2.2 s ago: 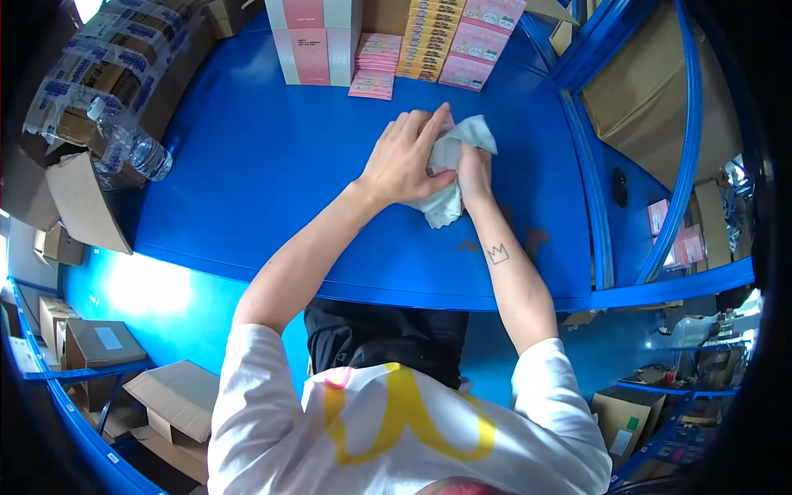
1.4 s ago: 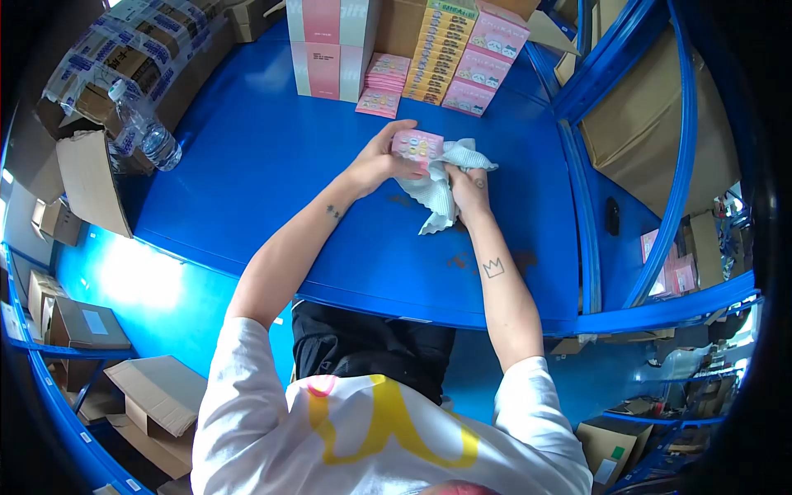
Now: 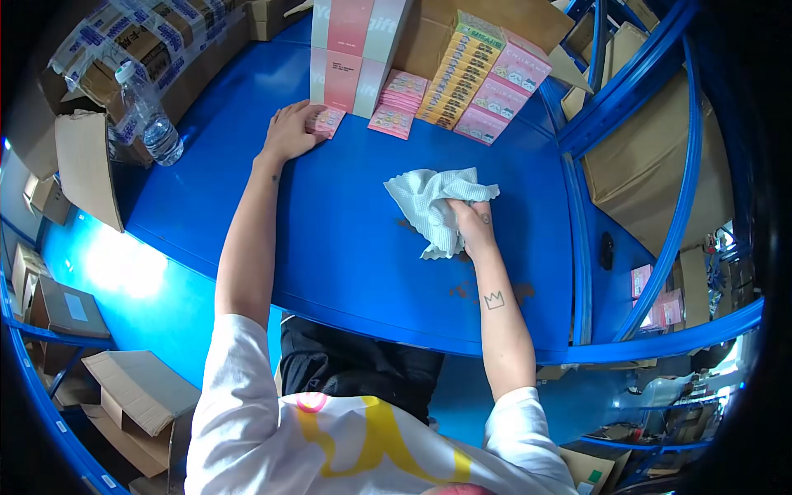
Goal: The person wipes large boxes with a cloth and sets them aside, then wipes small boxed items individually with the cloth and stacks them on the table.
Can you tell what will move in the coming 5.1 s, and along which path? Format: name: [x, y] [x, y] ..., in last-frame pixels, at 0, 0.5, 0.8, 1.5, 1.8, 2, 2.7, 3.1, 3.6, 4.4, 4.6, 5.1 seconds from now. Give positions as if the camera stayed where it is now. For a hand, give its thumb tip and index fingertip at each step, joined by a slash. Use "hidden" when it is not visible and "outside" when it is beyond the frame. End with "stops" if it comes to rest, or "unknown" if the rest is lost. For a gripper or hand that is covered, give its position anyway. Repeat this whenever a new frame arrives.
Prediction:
pale green cleaning cloth: [433, 205] [433, 205] [433, 205] [443, 198] [461, 195] [469, 197] [467, 202] [472, 211] [439, 239] [432, 249] stops
small pink packet: [391, 121] [391, 121] [391, 121] [391, 121] [392, 132] [388, 140] [457, 189] [465, 206] [456, 198] [445, 209] [444, 207] [455, 200]
left hand: [323, 133]/[320, 110] [327, 137]/[321, 108] [327, 138]/[321, 108] [395, 154]/[398, 130] [405, 160]/[397, 124] [402, 164]/[390, 138] [462, 231]/[476, 197] [470, 246]/[473, 180] [458, 225]/[473, 176] [450, 230]/[459, 177] [450, 229]/[460, 178] [458, 225]/[463, 175]
right hand: [447, 194]/[442, 184] [447, 193]/[441, 184] [446, 194]/[440, 184] [478, 189]/[462, 176] [498, 186]/[473, 171] [504, 186]/[477, 169] [486, 180]/[464, 164] [476, 188]/[458, 177] [478, 184]/[454, 168] [459, 185]/[443, 186] [451, 187]/[442, 182] [485, 179]/[452, 172]

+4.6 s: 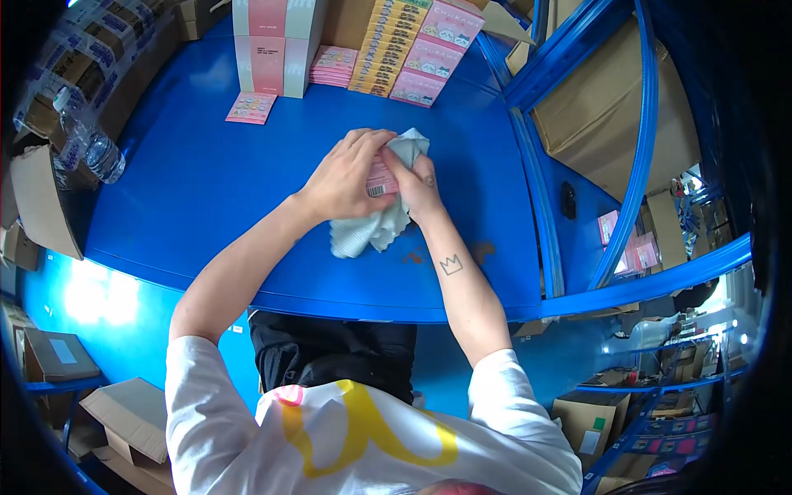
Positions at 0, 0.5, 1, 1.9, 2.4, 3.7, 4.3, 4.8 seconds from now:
pale green cleaning cloth: [382, 215] [381, 214] [383, 206] [362, 181] [354, 184] [351, 188] [353, 188] [360, 188]
small pink packet: [384, 173] [391, 164] [392, 160] [299, 101] [261, 102] [261, 99] [252, 104] [252, 104]
left hand: [392, 195]/[394, 141] [398, 189]/[394, 136] [396, 193]/[393, 143] [313, 118]/[290, 91] [268, 118]/[253, 97] [271, 111]/[247, 93] [338, 90]/[344, 71] [339, 82]/[346, 64]
right hand: [387, 152]/[379, 149] [423, 139]/[388, 137] [414, 141]/[401, 145] [396, 149]/[389, 153] [385, 152]/[375, 160] [380, 156]/[370, 165] [382, 157]/[371, 167] [377, 163]/[368, 173]

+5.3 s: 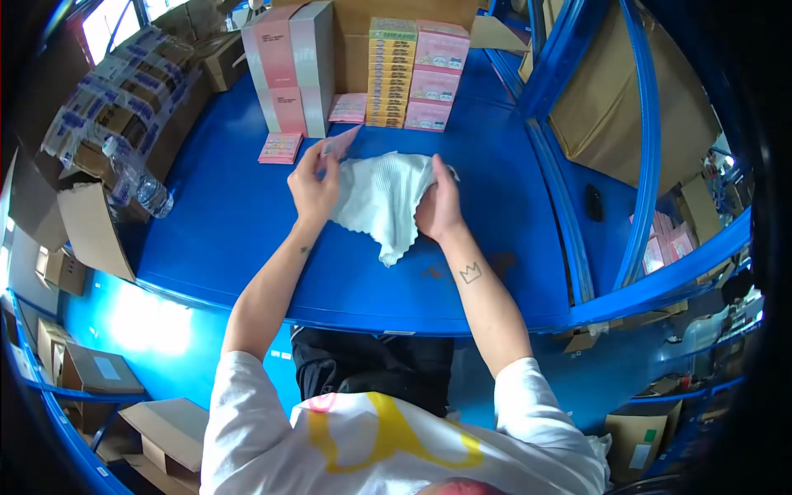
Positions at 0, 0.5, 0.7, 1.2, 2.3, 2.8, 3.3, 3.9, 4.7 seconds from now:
pale green cleaning cloth: [384, 199] [398, 196] [405, 191] [420, 208] [408, 235] [404, 244] [386, 251] [409, 243] [397, 225]
small pink packet: [342, 142] [379, 157] [376, 156] [401, 165] [396, 191] [403, 199] [410, 191] [404, 198] [266, 143]
left hand: [336, 160]/[336, 144] [370, 170]/[369, 153] [367, 169]/[364, 154] [404, 207]/[415, 193] [404, 209]/[397, 157] [414, 220]/[401, 157] [416, 212]/[412, 162] [412, 214]/[402, 169] [255, 148]/[265, 146]
right hand: [417, 169]/[399, 162] [418, 193]/[411, 166] [421, 192]/[412, 163] [425, 168]/[405, 160] [407, 172]/[394, 168] [411, 174]/[392, 169] [422, 164]/[391, 160] [408, 170]/[408, 186] [415, 170]/[415, 189]

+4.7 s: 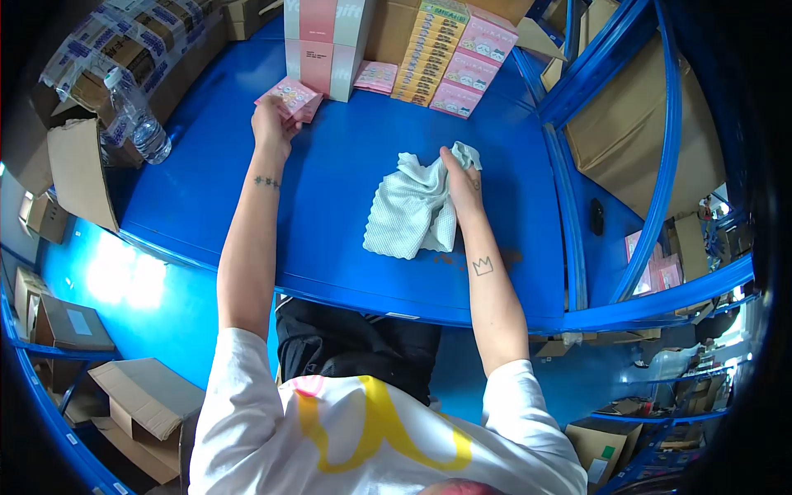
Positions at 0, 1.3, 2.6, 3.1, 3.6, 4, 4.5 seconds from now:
small pink packet: [287, 97] [302, 99] [304, 92] [306, 92] [308, 91] stops
left hand: [275, 99]/[285, 100] [292, 109]/[289, 118] [318, 103]/[285, 94] [317, 104]/[288, 92] stops

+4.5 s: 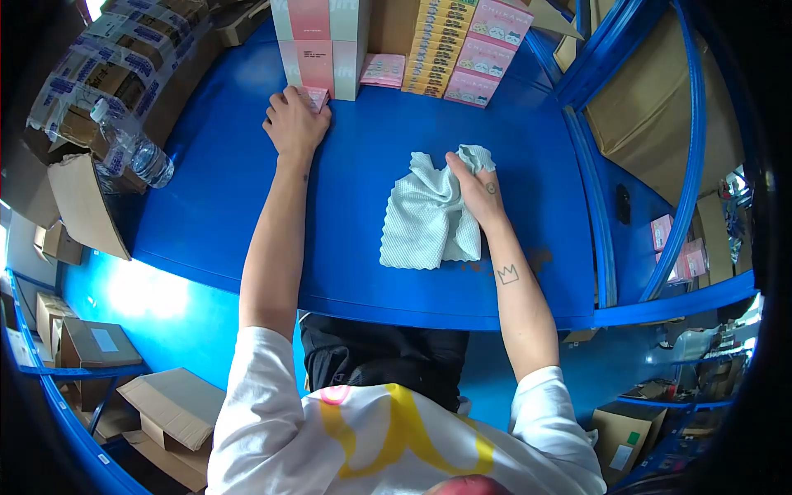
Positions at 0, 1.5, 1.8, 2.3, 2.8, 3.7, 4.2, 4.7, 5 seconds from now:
pale green cleaning cloth: [432, 209] [433, 207] [434, 207] [435, 206] [437, 207] [441, 210] [445, 213] [450, 203] [454, 223]
small pink packet: [384, 67] [384, 67] [384, 67] [384, 67] [384, 67] [387, 79] [449, 150] [453, 146] [452, 165]
left hand: [323, 105]/[294, 95] [269, 86]/[257, 87] [269, 85]/[257, 87] [270, 86]/[259, 89] [326, 64]/[315, 52] [380, 106]/[396, 77] [447, 170]/[467, 154] [457, 175]/[441, 111] [472, 214]/[464, 135]
right hand: [450, 157]/[456, 187] [452, 156]/[453, 181] [452, 156]/[454, 183] [453, 154]/[454, 183] [457, 155]/[458, 183] [466, 149]/[455, 166] [499, 144]/[456, 135] [476, 146]/[460, 144] [474, 154]/[454, 150]

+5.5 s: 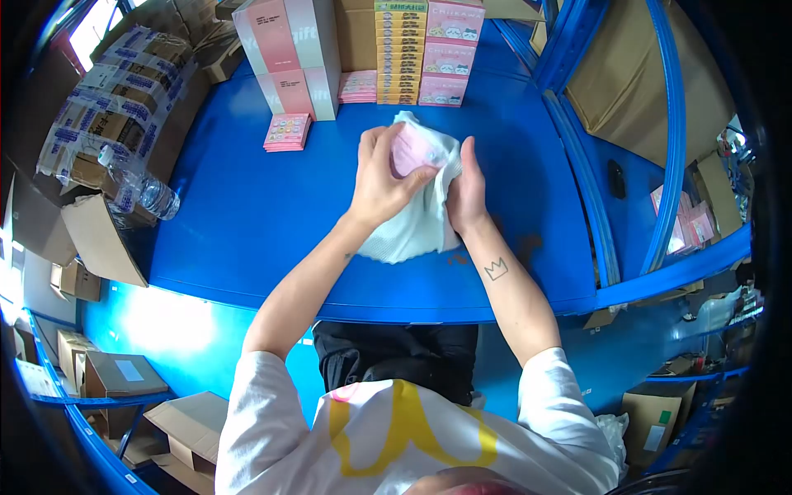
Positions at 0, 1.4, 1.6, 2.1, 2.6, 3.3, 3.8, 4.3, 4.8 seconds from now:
pale green cleaning cloth: [418, 205] [425, 220] [415, 212] [406, 199] [421, 211] stops
small pink packet: [410, 150] [429, 155] [418, 155] [404, 161] [269, 114] [284, 130] stops
left hand: [435, 172]/[397, 123] [420, 199]/[428, 151] [421, 181]/[411, 149] [385, 139]/[391, 152] [262, 122]/[271, 126] [274, 136]/[282, 143] [276, 138]/[285, 145] stops
right hand: [449, 143]/[421, 137] [435, 147]/[423, 153] [459, 141]/[435, 147] [451, 143]/[430, 150] [425, 149]/[426, 179] [423, 153]/[427, 181] stops

